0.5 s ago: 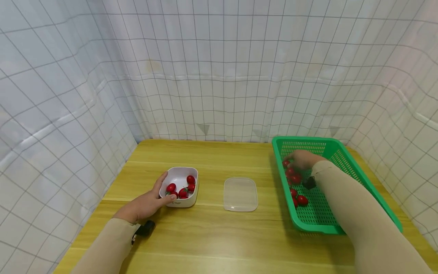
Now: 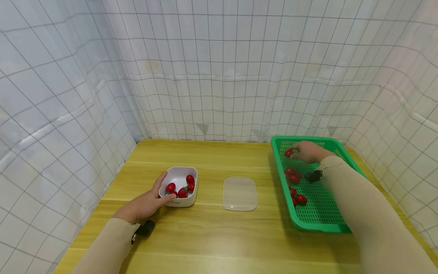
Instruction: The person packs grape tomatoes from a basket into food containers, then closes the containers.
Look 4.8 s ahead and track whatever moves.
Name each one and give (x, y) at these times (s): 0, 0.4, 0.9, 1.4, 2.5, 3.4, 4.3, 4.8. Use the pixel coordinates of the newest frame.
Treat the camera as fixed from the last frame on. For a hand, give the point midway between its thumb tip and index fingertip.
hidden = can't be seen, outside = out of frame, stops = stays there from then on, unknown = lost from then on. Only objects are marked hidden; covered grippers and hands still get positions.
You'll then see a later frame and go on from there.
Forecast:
red grape tomato: (289, 153) (285, 137) (233, 145) (191, 170) (181, 180) (184, 192) stops
right hand: (281, 154) (276, 138) (225, 148) (183, 172) (173, 180) (179, 169) (287, 162) (292, 176)

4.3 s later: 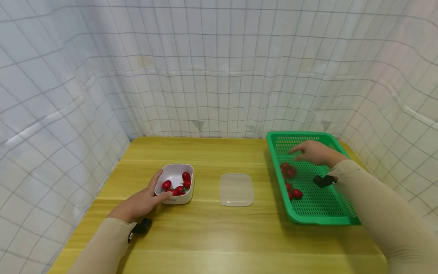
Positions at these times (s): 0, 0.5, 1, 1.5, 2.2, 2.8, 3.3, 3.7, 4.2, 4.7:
right hand: (283, 157) (287, 171) stops

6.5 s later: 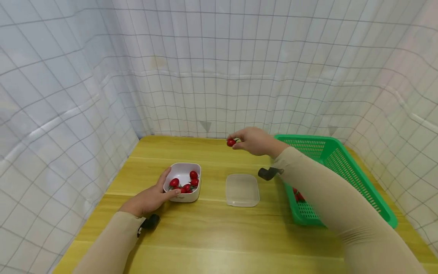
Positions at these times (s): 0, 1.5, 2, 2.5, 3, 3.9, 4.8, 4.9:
red grape tomato: (231, 142) (180, 176) stops
right hand: (222, 144) (188, 152) (261, 131) (278, 158) (277, 164) stops

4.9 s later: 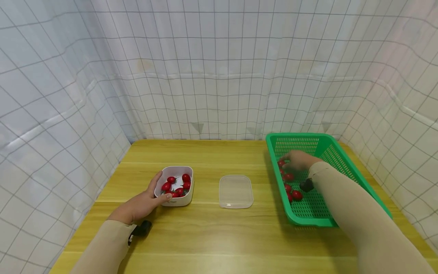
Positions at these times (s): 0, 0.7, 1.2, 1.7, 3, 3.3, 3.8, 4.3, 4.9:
red grape tomato: (281, 164) (282, 164) (285, 161) (282, 141) (186, 163) (177, 172) (175, 175) (175, 175) (178, 180)
right hand: (274, 165) (274, 165) (276, 164) (275, 143) (178, 167) (170, 173) (168, 176) stops

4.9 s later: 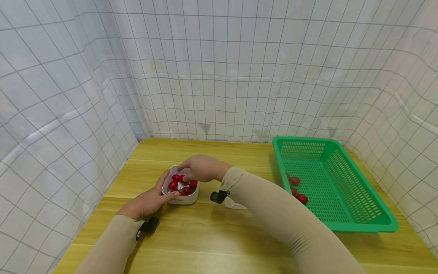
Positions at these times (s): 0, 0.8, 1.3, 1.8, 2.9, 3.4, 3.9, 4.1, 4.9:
right hand: (173, 176) (188, 157) (251, 149) (297, 181) (294, 197) stops

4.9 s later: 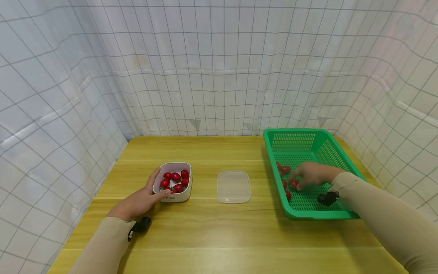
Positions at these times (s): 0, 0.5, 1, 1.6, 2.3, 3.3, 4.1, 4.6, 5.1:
red grape tomato: (294, 184) (297, 175) (295, 160) (267, 149) (213, 150) (176, 175) (176, 176) (176, 179) (176, 179)
right hand: (285, 186) (287, 178) (285, 163) (259, 151) (204, 155) (170, 177) (168, 178) (164, 173) (194, 140)

